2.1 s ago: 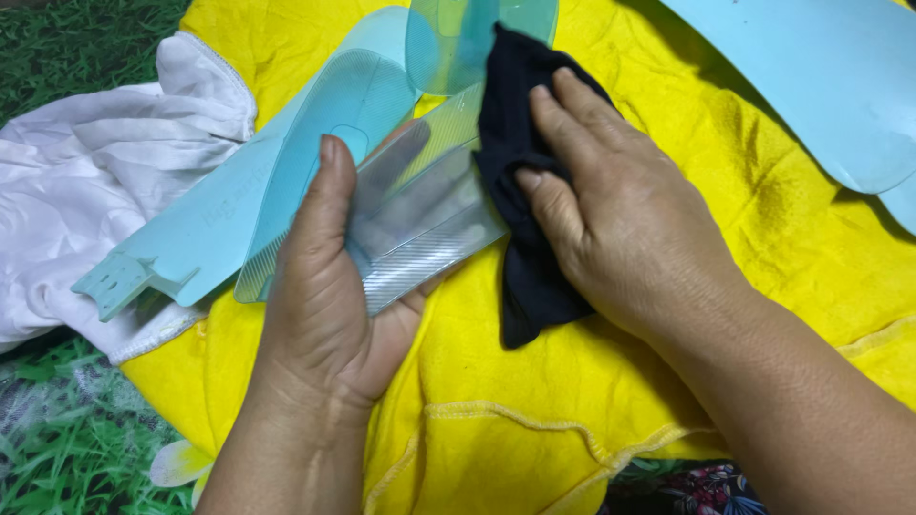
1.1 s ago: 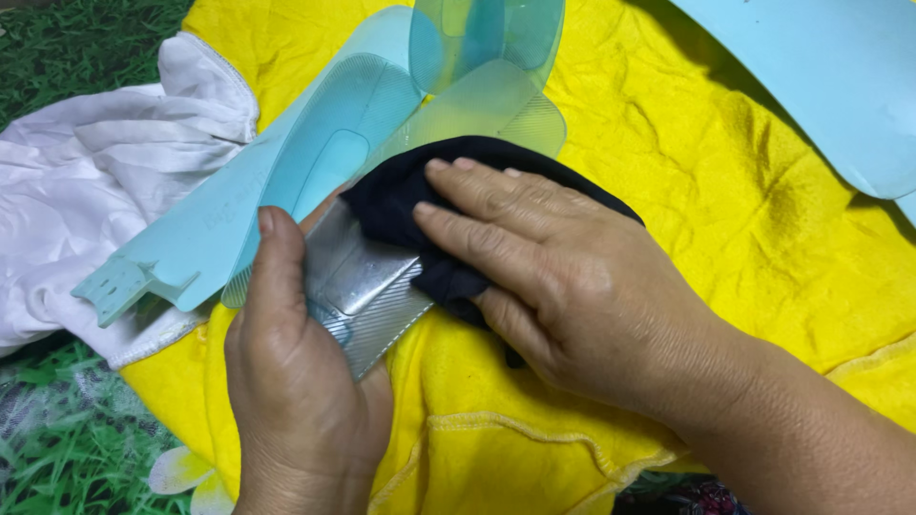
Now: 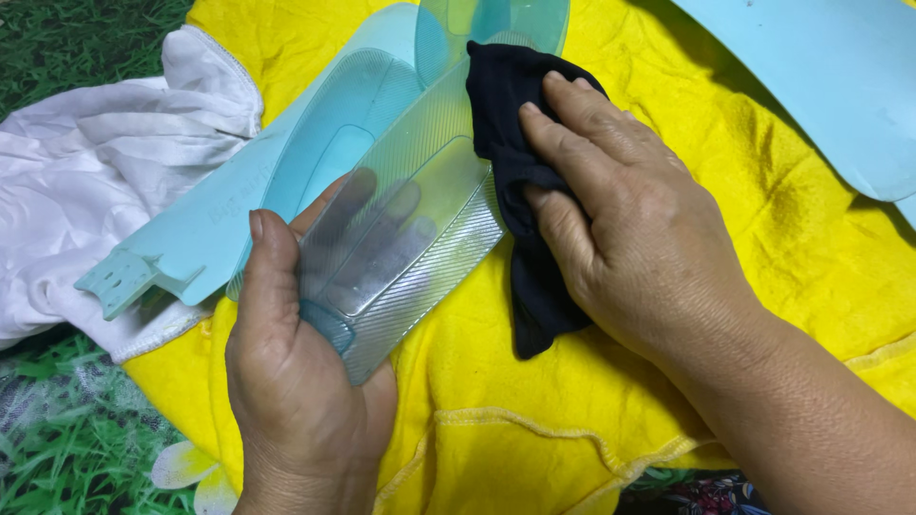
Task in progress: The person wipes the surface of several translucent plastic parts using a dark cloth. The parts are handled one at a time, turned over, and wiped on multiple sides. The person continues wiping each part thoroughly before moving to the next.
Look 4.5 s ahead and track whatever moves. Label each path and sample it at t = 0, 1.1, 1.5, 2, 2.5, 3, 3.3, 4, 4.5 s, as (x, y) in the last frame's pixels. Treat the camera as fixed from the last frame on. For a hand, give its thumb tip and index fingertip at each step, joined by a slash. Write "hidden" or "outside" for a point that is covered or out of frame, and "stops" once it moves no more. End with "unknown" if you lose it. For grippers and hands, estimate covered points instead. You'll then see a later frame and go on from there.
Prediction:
dark cloth: (518, 172) (536, 175) (504, 241) (506, 205) (538, 209) (438, 308) (486, 224) (450, 270) (503, 241)
translucent ribbed plastic fan blade: (426, 200) (436, 204) (433, 199) (425, 194) (420, 190) (428, 164) (422, 196) (397, 216) (439, 214)
left hand: (250, 220)/(364, 183) (270, 213)/(378, 186) (261, 217)/(373, 184) (247, 219)/(366, 180) (239, 214)/(360, 179) (259, 211)/(365, 170) (255, 215)/(362, 174) (265, 199)/(366, 155) (281, 205)/(388, 173)
right hand: (537, 195)/(528, 107) (551, 204)/(554, 90) (520, 242)/(469, 162) (516, 233)/(503, 129) (556, 180)/(548, 100) (462, 338)/(392, 247) (502, 246)/(470, 154) (464, 309)/(417, 188) (508, 223)/(498, 133)

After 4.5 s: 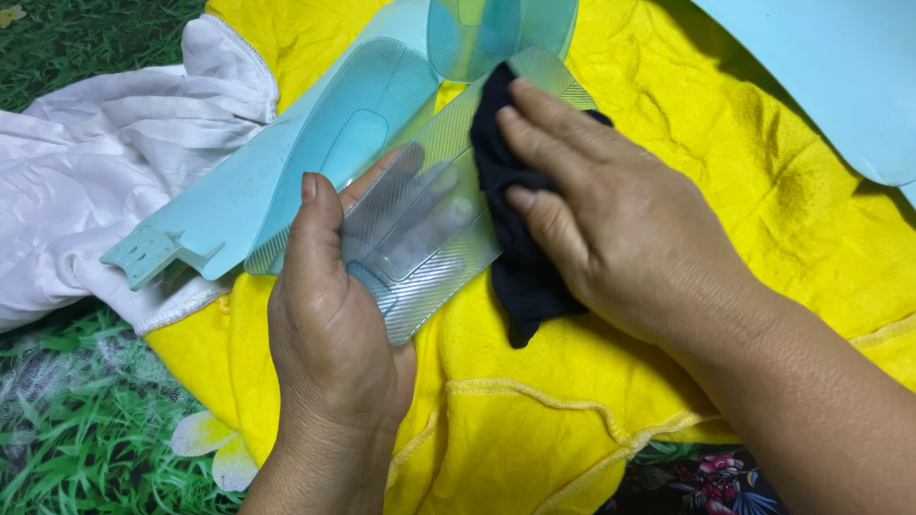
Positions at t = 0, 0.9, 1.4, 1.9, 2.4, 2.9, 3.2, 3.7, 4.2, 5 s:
dark cloth: (512, 222) (507, 164) (552, 196) (459, 287) (545, 199) (530, 171) (520, 172) (543, 200) (549, 214) (547, 217)
translucent ribbed plastic fan blade: (451, 193) (473, 137) (462, 189) (487, 135) (460, 186) (485, 142) (469, 149) (454, 185) (350, 157) (318, 239)
left hand: (300, 180)/(401, 154) (305, 168)/(388, 143) (291, 173)/(413, 162) (289, 181)/(405, 154) (289, 176)/(414, 154) (286, 177)/(397, 147) (277, 179)/(388, 144) (278, 168)/(403, 153) (176, 165)/(228, 145) (351, 188)/(318, 124)
right hand: (517, 203)/(508, 115) (451, 327)/(383, 228) (570, 147)/(580, 64) (473, 317)/(417, 208) (561, 166)/(560, 80) (459, 322)/(393, 213) (451, 341)/(379, 248) (560, 152)/(554, 76) (590, 133)/(582, 102) (583, 135)/(575, 113)

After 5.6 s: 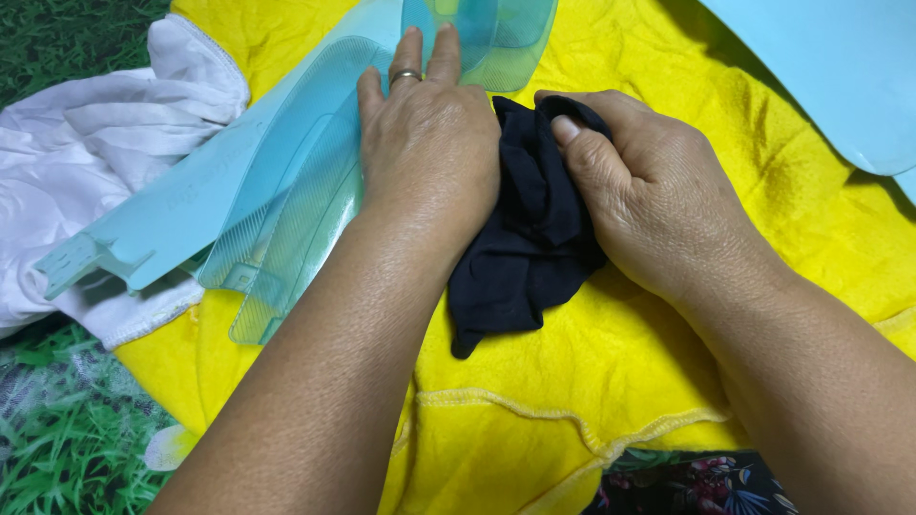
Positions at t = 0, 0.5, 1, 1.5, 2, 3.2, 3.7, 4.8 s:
dark cloth: (530, 222) (555, 217) (535, 229) (534, 226) (568, 190) (531, 187) (469, 165) (587, 190)
translucent ribbed plastic fan blade: (479, 29) (481, 39) (476, 61) (485, 71) (478, 65) (488, 90) (566, 82) (531, 136)
left hand: (460, 144)/(467, 120) (487, 177)/(500, 155) (498, 150)/(417, 138) (486, 171)/(392, 119) (441, 86)/(436, 69) (359, 92)/(412, 93) (380, 102)/(450, 100) (395, 94)/(438, 83)
right hand: (561, 136)/(554, 113) (568, 125)/(563, 110) (588, 111)/(565, 114) (583, 119)/(572, 126) (685, 50)/(622, 81) (564, 140)/(554, 61) (492, 228)/(475, 96) (629, 141)/(602, 71)

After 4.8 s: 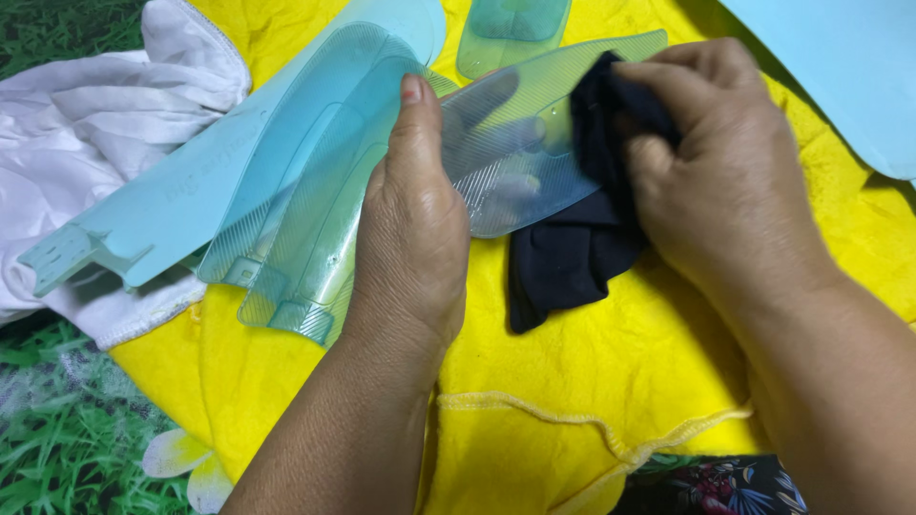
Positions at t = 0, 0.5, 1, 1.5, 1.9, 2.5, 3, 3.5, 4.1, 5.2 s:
dark cloth: (594, 193) (496, 171) (489, 162) (523, 195) (609, 237) (619, 230) (611, 230) (587, 230) (461, 198) (605, 227)
translucent ribbed plastic fan blade: (544, 136) (582, 98) (584, 99) (553, 88) (572, 149) (573, 148) (564, 148) (550, 152) (573, 112) (563, 143)
left hand: (400, 88)/(440, 78) (375, 88)/(438, 96) (364, 60)/(426, 68) (413, 72)/(487, 99) (427, 84)/(482, 124) (423, 85)/(478, 120) (394, 82)/(422, 83) (399, 94)/(462, 90) (351, 64)/(414, 56) (438, 88)/(493, 113)
right hand: (638, 144)/(614, 70) (492, 260)/(461, 156) (501, 250)/(450, 147) (541, 215)/(507, 140) (633, 116)/(638, 66) (641, 109)/(650, 59) (625, 129)/(640, 63) (592, 149)/(604, 60) (463, 240)/(427, 125) (622, 127)/(651, 56)

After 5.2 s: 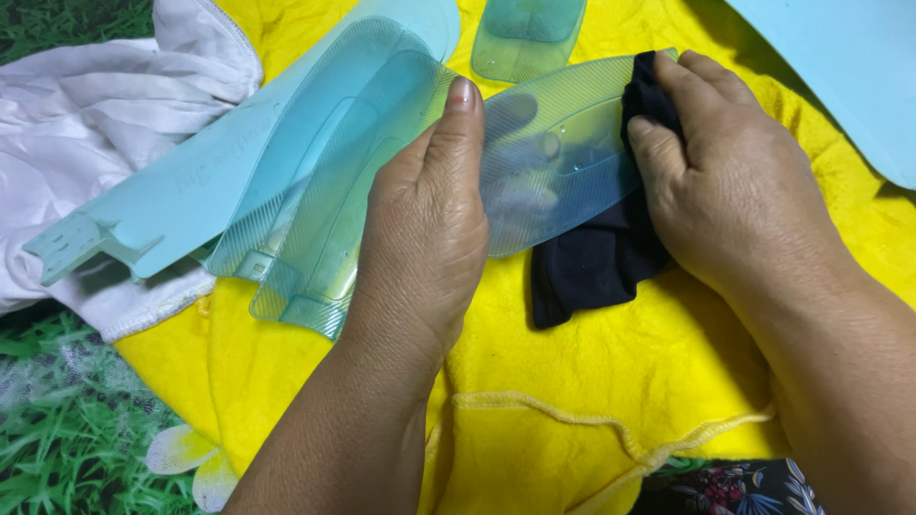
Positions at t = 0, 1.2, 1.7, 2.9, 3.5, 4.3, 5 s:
dark cloth: (615, 229) (600, 233) (571, 170) (542, 157) (586, 223) (768, 170) (701, 177)
translucent ribbed plastic fan blade: (580, 143) (568, 153) (538, 148) (520, 143) (562, 124) (649, 128) (544, 125)
left hand: (458, 85)/(508, 112) (425, 88)/(460, 89) (404, 79)/(442, 78) (450, 70)/(510, 102) (403, 71)/(456, 76) (397, 60)/(488, 150) (437, 155)/(448, 82)
right hand: (636, 129)/(666, 58) (603, 156)/(620, 71) (560, 194)/(575, 85) (552, 184)/(563, 72) (594, 153)/(610, 60) (898, 57)/(872, 28) (788, 60)/(767, 28)

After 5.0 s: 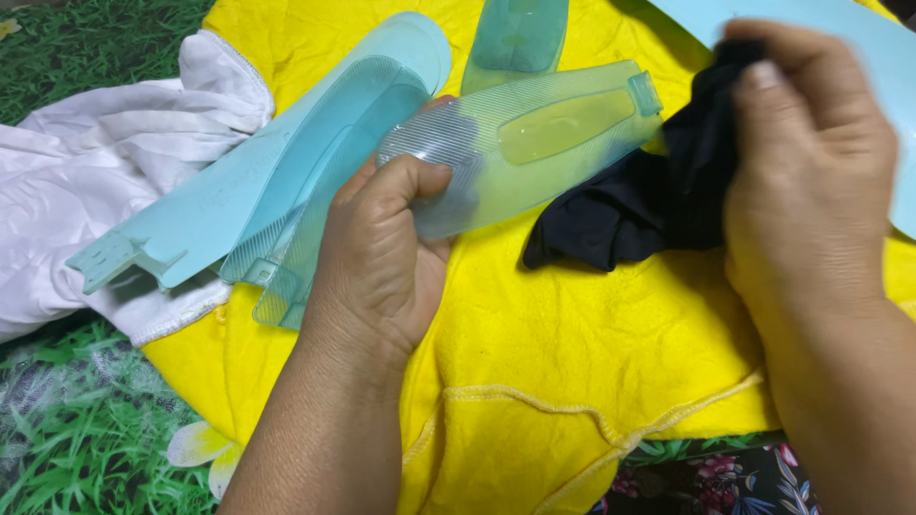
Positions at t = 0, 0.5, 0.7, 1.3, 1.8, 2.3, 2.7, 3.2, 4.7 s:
dark cloth: (673, 186) (656, 196) (574, 245) (632, 209) (592, 234) (575, 201) (461, 203) (453, 253) (610, 213)
translucent ribbed plastic fan blade: (530, 143) (544, 154) (533, 170) (542, 164) (548, 167) (547, 146) (566, 134) (567, 140) (528, 169)
left hand: (435, 171)/(444, 108) (417, 145)/(469, 122) (415, 128)/(483, 117) (387, 124)/(486, 116) (404, 128)/(486, 117) (345, 125)/(486, 119) (357, 107)/(516, 108) (338, 120)/(507, 151) (450, 160)/(442, 122)
right hand: (740, 82)/(721, 56) (666, 77)/(662, 57) (562, 137)/(577, 90) (631, 118)/(637, 88) (597, 159)/(603, 83) (485, 275)/(430, 209) (488, 242)/(431, 130) (478, 273)/(417, 181) (626, 187)/(633, 121)

